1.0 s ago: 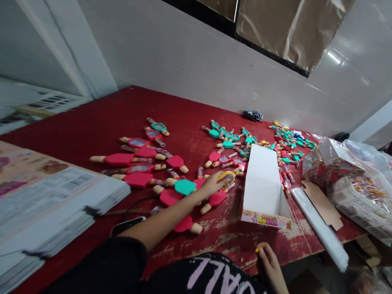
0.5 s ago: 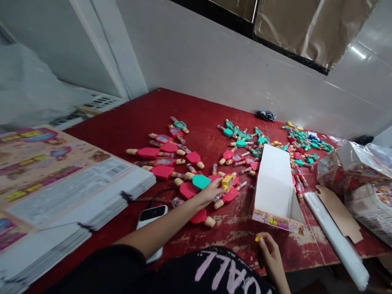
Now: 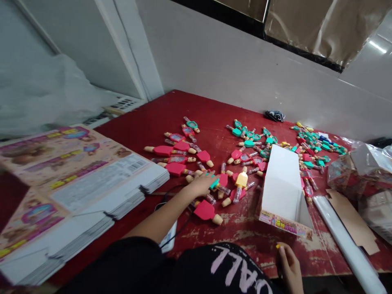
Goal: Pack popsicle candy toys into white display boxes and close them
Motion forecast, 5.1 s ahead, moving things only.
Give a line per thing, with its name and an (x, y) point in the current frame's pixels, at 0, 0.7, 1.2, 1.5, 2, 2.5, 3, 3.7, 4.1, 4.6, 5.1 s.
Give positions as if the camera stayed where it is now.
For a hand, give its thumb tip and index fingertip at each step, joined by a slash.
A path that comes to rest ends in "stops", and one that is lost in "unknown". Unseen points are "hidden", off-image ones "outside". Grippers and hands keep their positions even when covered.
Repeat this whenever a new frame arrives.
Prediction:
white cardboard display box: (284, 194) (295, 202) (302, 182) (299, 176) (299, 176) (299, 176) (295, 191) (289, 198) (283, 186) (292, 177) (297, 191)
small yellow cap: (278, 246) (280, 243) (290, 232) (306, 233) (328, 235) hidden hidden hidden hidden hidden hidden
red popsicle candy toy: (204, 211) (204, 211) (204, 211) (204, 211) (204, 211) (204, 211) (202, 207) (244, 267) (280, 227) (271, 213) (263, 200)
left hand: (207, 190)/(220, 177) (219, 189)/(221, 176) (258, 239)/(267, 223) (256, 241)/(265, 218) (250, 229)/(255, 211) (246, 242)/(255, 220) (221, 226)/(232, 211) (248, 261)/(251, 238) (253, 209)/(253, 192) (253, 211)/(258, 197) (231, 205)/(226, 195)
right hand: (283, 247)/(280, 246) (279, 239)/(283, 228) (285, 231)/(285, 229) unknown

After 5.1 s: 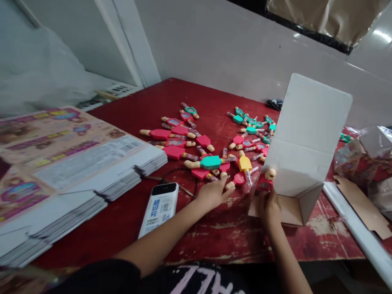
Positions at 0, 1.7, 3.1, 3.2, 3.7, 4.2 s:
red popsicle candy toy: (267, 183) (270, 191) (272, 198) (271, 198) (269, 195) (267, 191)
red popsicle candy toy: (200, 173) (269, 206) (270, 208) (270, 208) (269, 207) (266, 204)
red popsicle candy toy: hidden (213, 163) (293, 243) (281, 238) (272, 223) (264, 218)
left hand: (233, 188)/(227, 179) (272, 181)/(274, 185) (281, 192)/(283, 184) (280, 193)/(282, 185) (275, 194)/(277, 190) (251, 166)/(249, 156)
right hand: (263, 196)/(268, 188) (268, 198)/(274, 193) (308, 235)/(305, 240) (289, 237)/(289, 245) (269, 212)/(283, 200) (262, 235)/(281, 211)

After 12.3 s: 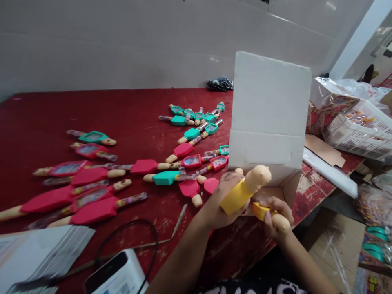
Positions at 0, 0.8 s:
yellow popsicle candy toy: (237, 197) (296, 209)
yellow popsicle candy toy: (262, 212) (258, 188)
left hand: (248, 196)/(249, 189) (264, 231)/(251, 208)
right hand: (267, 212)/(269, 212) (308, 188)/(307, 197)

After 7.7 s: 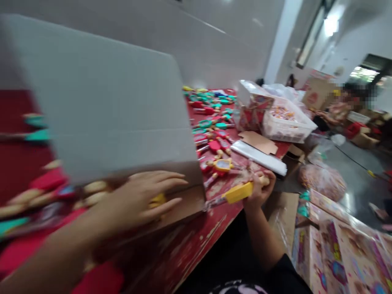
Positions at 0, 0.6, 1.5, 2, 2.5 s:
yellow popsicle candy toy: (238, 193) (166, 192) (155, 181) (157, 186) (154, 188)
yellow popsicle candy toy: (222, 165) (222, 165) (222, 165) (219, 166) (229, 172)
left hand: (179, 195)/(181, 187) (141, 203)/(145, 201) (126, 209)/(132, 204) (130, 209)/(157, 183) (135, 208)/(162, 175)
right hand: (255, 177)/(264, 175) (180, 176)/(183, 181) (154, 174)/(156, 174) (213, 151)/(211, 147) (228, 159)/(235, 159)

